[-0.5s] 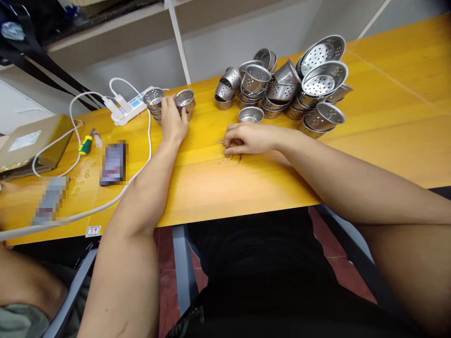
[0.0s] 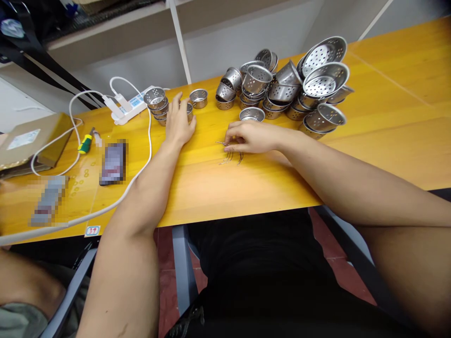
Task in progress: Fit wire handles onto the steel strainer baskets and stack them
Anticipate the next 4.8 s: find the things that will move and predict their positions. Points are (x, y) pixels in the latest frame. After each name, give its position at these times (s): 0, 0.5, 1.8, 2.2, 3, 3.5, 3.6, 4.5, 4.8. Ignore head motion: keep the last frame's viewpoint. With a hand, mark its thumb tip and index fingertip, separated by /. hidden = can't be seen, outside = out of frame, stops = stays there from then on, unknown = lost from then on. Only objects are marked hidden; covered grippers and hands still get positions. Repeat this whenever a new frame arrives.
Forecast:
small steel strainer basket: (199, 98) (199, 98) (181, 101) (183, 104) stops
small steel strainer basket: (252, 115) (252, 115) (252, 115) (252, 115) (246, 119) (218, 114) stops
left hand: (202, 117)/(192, 104) (198, 116)/(188, 104) (199, 114)/(184, 96) (198, 119)/(184, 100) (205, 122)/(196, 98) (223, 136)/(218, 99) (221, 134)/(218, 99) (222, 130)/(219, 103) (223, 130)/(218, 100)
right hand: (223, 152)/(228, 148) (203, 120)/(199, 105) (182, 107)/(180, 109) (189, 113)/(184, 114) (230, 127)/(251, 118) (214, 133)/(212, 131) (210, 135)/(211, 132) (208, 129)/(216, 124) (207, 126)/(218, 122)

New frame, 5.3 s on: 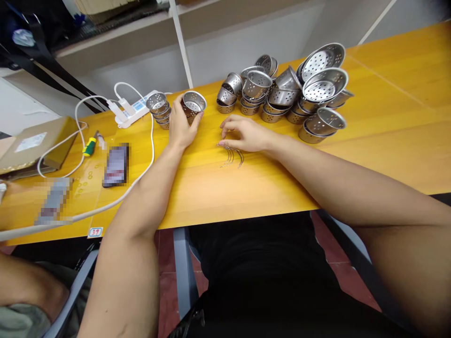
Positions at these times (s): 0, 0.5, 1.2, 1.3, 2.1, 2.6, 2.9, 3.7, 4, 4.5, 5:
small steel strainer basket: (257, 84) (257, 84) (257, 84) (257, 84) (220, 102) (216, 123) (216, 124) (189, 97) (184, 98) (187, 100) (189, 102)
left hand: (203, 113)/(187, 94) (199, 110)/(182, 92) (193, 114)/(179, 103) (195, 113)/(178, 99) (220, 132)/(210, 94) (224, 139)/(219, 108) (223, 140)/(221, 113) (199, 104)/(183, 89) (191, 105)/(181, 93) (200, 111)/(186, 95) (201, 109)/(186, 96)
right hand: (216, 146)/(222, 140) (217, 150)/(223, 145) (220, 154)/(225, 149) (218, 145)/(221, 138) (219, 122)/(216, 119) (217, 140)/(217, 134) (216, 139)/(217, 133) (220, 142)/(223, 138) (217, 148)/(220, 144) stops

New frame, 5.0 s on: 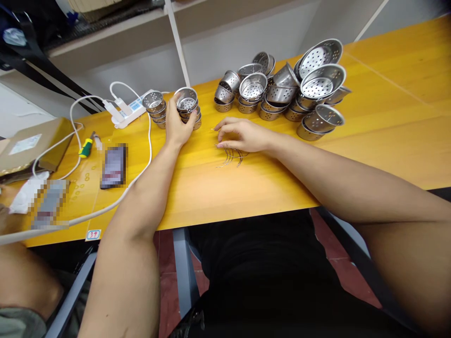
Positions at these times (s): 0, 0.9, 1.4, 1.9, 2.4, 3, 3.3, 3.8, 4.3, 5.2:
small steel strainer basket: (186, 100) (183, 100) (179, 94) stops
small steel strainer basket: (253, 87) (253, 87) (253, 87) (253, 87) (251, 89) (247, 92) (236, 83) (216, 112) (209, 111) (218, 116)
small steel strainer basket: hidden hidden hidden hidden hidden hidden (226, 97) (211, 125) (205, 126) (211, 126)
left hand: (198, 108)/(183, 94) (200, 110)/(182, 96) (190, 124)/(179, 121) (196, 116)/(189, 127) (210, 128)/(201, 135) (209, 132)/(204, 137) (217, 127)/(211, 111) (227, 131)/(220, 101) (218, 130)/(208, 99) (222, 137)/(219, 101)
right hand: (216, 149)/(218, 145) (216, 151)/(219, 147) (222, 152)/(225, 147) (225, 126)/(225, 114) (236, 103)/(239, 105) (230, 104)/(239, 110) (226, 107)/(226, 110) (218, 138)/(210, 132) (218, 131)/(205, 112) (216, 122)/(232, 126)

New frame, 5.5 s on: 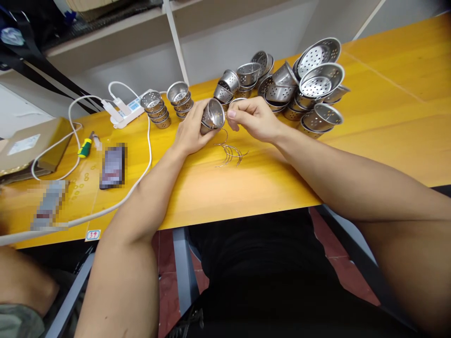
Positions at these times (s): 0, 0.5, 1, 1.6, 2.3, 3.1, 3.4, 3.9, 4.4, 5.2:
small steel strainer basket: (214, 114) (211, 116) (221, 89) (176, 86) (171, 85) stops
small steel strainer basket: (207, 125) (206, 127) (206, 127) (206, 131) (199, 127) (197, 117) (199, 115) (198, 113) (134, 77) (147, 93)
thin curved wire handle: (227, 112) (236, 128) (243, 140) stops
thin curved wire handle: hidden hidden hidden hidden hidden hidden hidden (204, 114) (225, 132) (226, 133)
left hand: (218, 135)/(213, 100) (221, 135)/(212, 106) (217, 135)/(208, 115) (216, 140)/(211, 121) (209, 133)/(200, 113) (212, 127)/(199, 108) (209, 123)/(199, 106) (209, 123)/(197, 102) (148, 85)/(112, 70) (153, 95)/(123, 81)
right hand: (225, 116)/(235, 127) (216, 137)/(222, 123) (210, 103)/(213, 76) (177, 102)/(168, 73) (169, 108)/(168, 89) (202, 130)/(200, 131) (196, 125)/(201, 120) (190, 124)/(205, 118) (218, 135)/(224, 128) (209, 147)/(206, 131)

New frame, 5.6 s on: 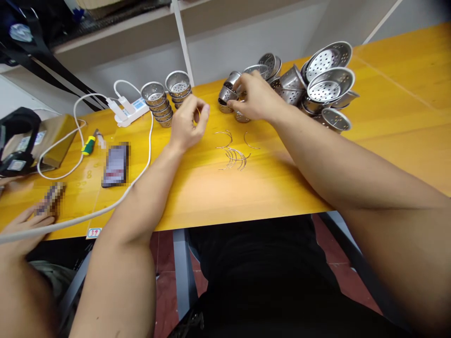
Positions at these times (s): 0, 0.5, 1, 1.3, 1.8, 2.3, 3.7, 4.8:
small steel strainer basket: (234, 81) (232, 86) (233, 81) (207, 104) (206, 122) (206, 123) (202, 115) (216, 107)
small steel strainer basket: (226, 95) (223, 96) (221, 97) (208, 125) (205, 140) (203, 140) (196, 135) (201, 136)
small steel strainer basket: (225, 107) (225, 107) (225, 107) (225, 107) (225, 107) hidden (225, 121) (243, 139)
left hand: (206, 108)/(205, 111) (217, 130)/(213, 133) (215, 124)/(208, 113) (213, 127)/(204, 104) (213, 126)/(212, 121) (210, 127)/(210, 121) (201, 121)/(199, 112) (209, 134)/(206, 118)
right hand: (217, 108)/(225, 106) (219, 95)/(232, 97) (217, 91)/(220, 91) (208, 124)/(214, 120) (211, 143)/(221, 133) (212, 136)/(217, 128) (222, 129)/(225, 124) (211, 116)/(214, 115)

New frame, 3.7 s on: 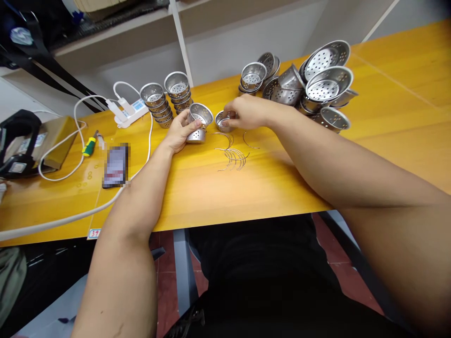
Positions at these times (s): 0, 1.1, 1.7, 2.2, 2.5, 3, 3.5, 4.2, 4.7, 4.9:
small steel strainer basket: (201, 115) (215, 107) (207, 108) stops
small steel strainer basket: (196, 135) (201, 137) (207, 129) (202, 120) (203, 120) (204, 117) (200, 116) (210, 95) (207, 102) (206, 102)
small steel strainer basket: (224, 121) (242, 139) stops
left hand: (200, 121)/(199, 112) (209, 134)/(206, 118) (214, 146)/(206, 112) (209, 136)/(202, 110) (211, 138)/(203, 110) (217, 133)/(207, 106) (208, 127)/(195, 106) (211, 126)/(202, 106) (210, 136)/(206, 115) (210, 135)/(207, 114)
right hand: (221, 129)/(224, 124) (211, 116)/(213, 115) (214, 114)/(208, 111) (210, 129)/(208, 127) (208, 130)/(204, 128) (203, 129)/(202, 124) (214, 148)/(221, 139) (213, 108)/(207, 109) (210, 111)/(203, 106) (206, 112)/(201, 107)

